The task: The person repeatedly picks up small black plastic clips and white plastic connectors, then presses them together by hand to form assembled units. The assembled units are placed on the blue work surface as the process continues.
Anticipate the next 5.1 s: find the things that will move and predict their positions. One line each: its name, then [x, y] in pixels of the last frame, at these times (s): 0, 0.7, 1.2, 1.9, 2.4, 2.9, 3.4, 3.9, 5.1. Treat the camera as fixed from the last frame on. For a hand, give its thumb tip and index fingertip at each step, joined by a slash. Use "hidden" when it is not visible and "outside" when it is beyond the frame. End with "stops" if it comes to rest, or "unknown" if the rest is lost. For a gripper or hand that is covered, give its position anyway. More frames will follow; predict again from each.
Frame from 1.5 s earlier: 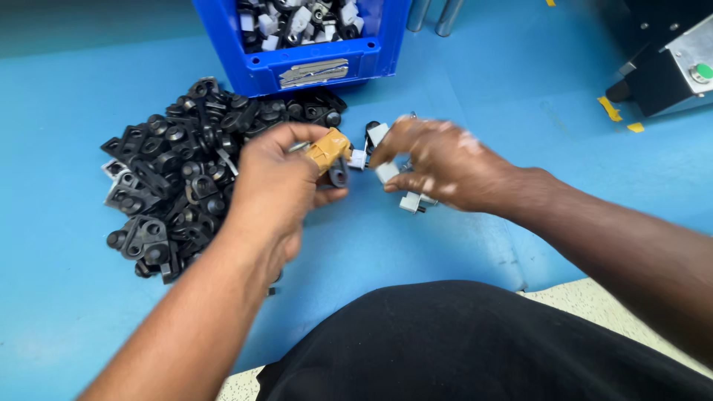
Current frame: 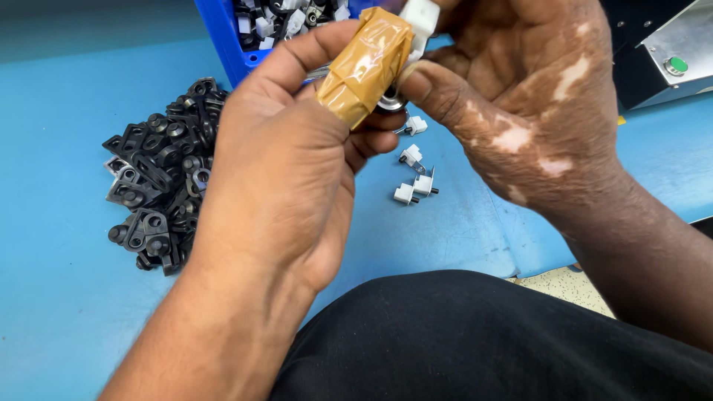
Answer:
white plastic connector with metal tab: [417, 27] [418, 38] [456, 17] [447, 26] [436, 28] [426, 61] [397, 158] hidden [417, 104]
black plastic clip: [388, 104] [381, 84] [384, 47] [389, 70] hidden hidden hidden hidden [378, 115]
left hand: [377, 73]/[366, 28] [376, 41]/outside outside [364, 43]/outside [339, 56]/[343, 36] [361, 72]/outside [346, 162]/[326, 110] [288, 172]/[297, 157] [357, 105]/[387, 100]
right hand: [414, 77]/[426, 18] [429, 71]/[449, 18] [435, 57]/[451, 15] [445, 46]/[446, 23] [420, 63]/[422, 29] [416, 116]/[433, 50] [375, 199]/[381, 152] [365, 162]/[334, 144] [421, 121]/[411, 83]

